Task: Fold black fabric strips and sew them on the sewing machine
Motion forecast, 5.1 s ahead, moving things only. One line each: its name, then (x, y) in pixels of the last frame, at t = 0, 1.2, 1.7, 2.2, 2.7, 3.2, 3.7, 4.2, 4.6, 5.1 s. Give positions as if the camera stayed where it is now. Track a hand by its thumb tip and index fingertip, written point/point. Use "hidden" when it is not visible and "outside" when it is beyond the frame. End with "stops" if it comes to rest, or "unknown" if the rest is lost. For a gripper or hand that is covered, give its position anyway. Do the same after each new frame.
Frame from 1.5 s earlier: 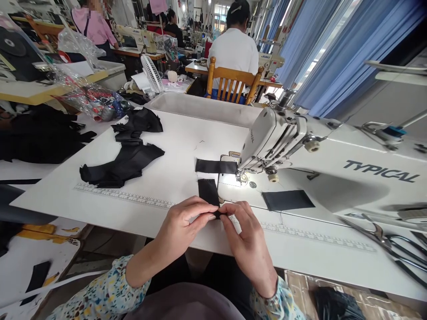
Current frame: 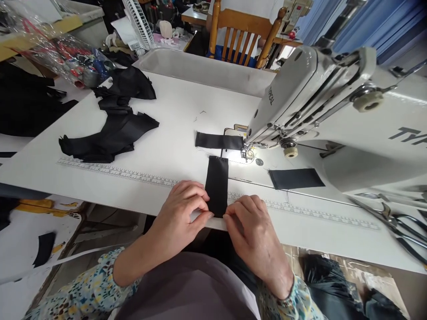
black fabric strip: (217, 186) (219, 186) (220, 182) (221, 181) (222, 180) (224, 182) (224, 181) (225, 180) (224, 182) (224, 185)
left hand: (209, 207)/(207, 217) (213, 212)/(218, 210) (211, 207)/(228, 199) (210, 206)/(227, 201) (214, 204)/(225, 210) (216, 205)/(228, 204) (218, 205)/(228, 202) (217, 202)/(225, 203) (218, 204)/(221, 208) (215, 207)/(217, 215)
right hand: (230, 214)/(229, 225) (231, 214)/(227, 219) (232, 212)/(224, 208) (234, 211)/(227, 217) (235, 211)/(227, 214) (237, 212)/(231, 212) (239, 210)/(230, 208) (238, 210)/(228, 208) (237, 210)/(230, 212) (236, 214)/(229, 221)

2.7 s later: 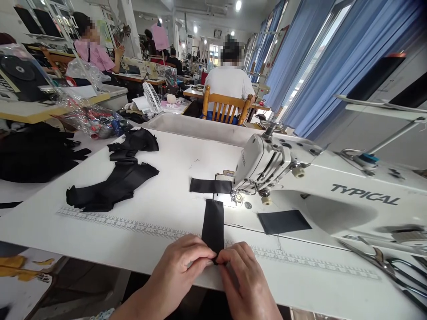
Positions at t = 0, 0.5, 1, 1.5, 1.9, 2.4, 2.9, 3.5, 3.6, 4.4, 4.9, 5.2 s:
left hand: (206, 257)/(217, 264) (208, 258)/(219, 256) (210, 257)/(219, 254) (209, 254)/(217, 254) (210, 256)/(213, 261) (207, 260)/(209, 270) (206, 257)/(204, 270) (206, 259)/(199, 269) (205, 259)/(200, 268) (209, 260)/(211, 274) (214, 261)/(203, 281) (215, 265)/(204, 282)
right hand: (227, 264)/(219, 269) (229, 265)/(223, 266) (231, 263)/(222, 261) (230, 263)/(220, 260) (229, 263)/(222, 266) (229, 268)/(222, 278) (230, 265)/(226, 279) (229, 267)/(231, 280) (230, 267)/(231, 279) (232, 270)/(227, 268) stops

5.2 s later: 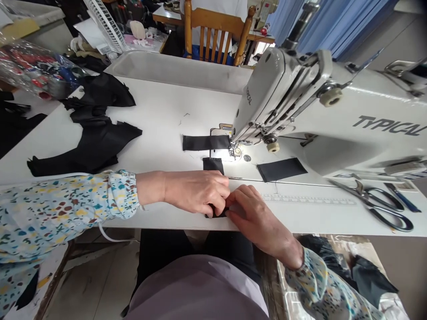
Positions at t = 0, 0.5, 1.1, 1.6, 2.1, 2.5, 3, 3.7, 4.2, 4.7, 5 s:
black fabric strip: (214, 174) (202, 169) (197, 160) (199, 153) (200, 150) (200, 151) (200, 150) (220, 155) (220, 152) (223, 155) (224, 150)
left hand: (218, 212)/(209, 227) (221, 200)/(225, 212) (226, 171)/(227, 180) (232, 162)/(228, 172) (234, 160)/(230, 167) (234, 159)/(232, 165) (235, 160)/(233, 165) (228, 162)/(227, 166) (229, 159)/(237, 165) (225, 159)/(238, 166) (226, 160)/(237, 165)
right hand: (233, 212)/(230, 211) (248, 197)/(240, 194) (240, 179)/(227, 171) (243, 167)/(231, 162) (244, 164)/(232, 158) (244, 164)/(232, 156) (243, 164)/(232, 156) (246, 167)/(232, 162) (243, 172)/(231, 165) (247, 167)/(234, 167) (246, 170)/(232, 167)

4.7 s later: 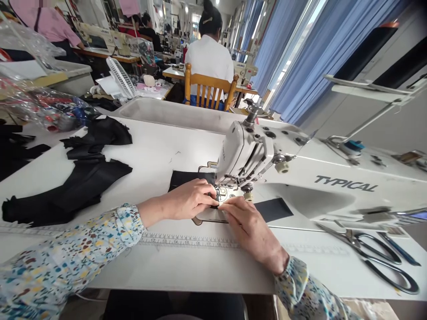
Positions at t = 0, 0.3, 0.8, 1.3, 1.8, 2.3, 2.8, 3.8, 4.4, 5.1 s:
black fabric strip: (204, 201) (204, 196) (195, 194) (197, 190) (191, 184) (188, 180) (187, 178) (194, 179) stops
black fabric strip: (272, 210) (272, 210) (272, 210) (272, 210) (272, 210) (272, 210) (272, 210) (239, 224) (202, 220) (200, 212)
left hand: (209, 201)/(221, 209) (209, 202)/(221, 208) (209, 208)/(221, 204) (209, 201)/(221, 198) (210, 201)/(218, 198) (210, 197)/(219, 196) (211, 195)/(218, 193) (214, 219)/(224, 216) (205, 246)/(204, 232) (200, 245)/(200, 247)
right hand: (230, 212)/(217, 210) (229, 214)/(216, 210) (230, 215)/(217, 207) (229, 210)/(217, 200) (228, 210)/(218, 200) (226, 209)/(218, 197) (226, 207)/(218, 196) (235, 264)/(228, 232) (224, 242)/(222, 255) (213, 243)/(210, 242)

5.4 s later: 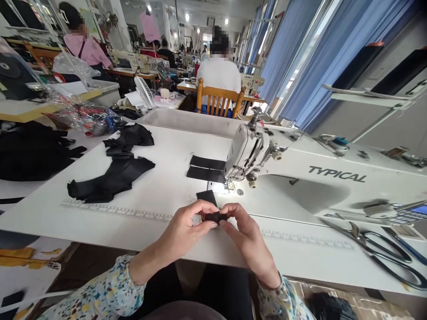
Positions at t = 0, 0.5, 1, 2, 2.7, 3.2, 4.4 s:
black fabric strip: (211, 206) (211, 204) (209, 204) (208, 209) (213, 220) (215, 218) (216, 216)
left hand: (212, 221)/(217, 213) (216, 218)/(222, 210) (213, 216)/(222, 215) (209, 224)/(215, 229) (210, 245)/(210, 254) (211, 241)/(210, 250) (210, 238)/(221, 248)
right hand: (222, 219)/(221, 213) (224, 218)/(224, 216) (224, 219)/(220, 219) (224, 229)/(221, 233) (227, 248)/(222, 256) (229, 245)/(227, 255) (231, 247)/(228, 249)

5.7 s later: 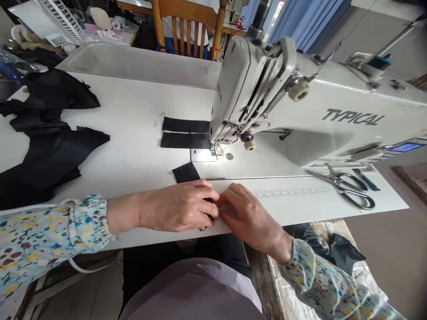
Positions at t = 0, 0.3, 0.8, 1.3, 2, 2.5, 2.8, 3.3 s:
black fabric strip: (193, 185) (179, 176) (175, 169) (173, 165) (176, 160) stops
left hand: (211, 223)/(214, 238) (207, 201)/(213, 205) (210, 173)/(213, 180) (211, 167)/(211, 176) (215, 160)/(215, 165) stops
right hand: (225, 206)/(222, 210) (233, 197)/(223, 194) (223, 179)/(211, 169) (223, 172)/(212, 165) (224, 162)/(214, 157) stops

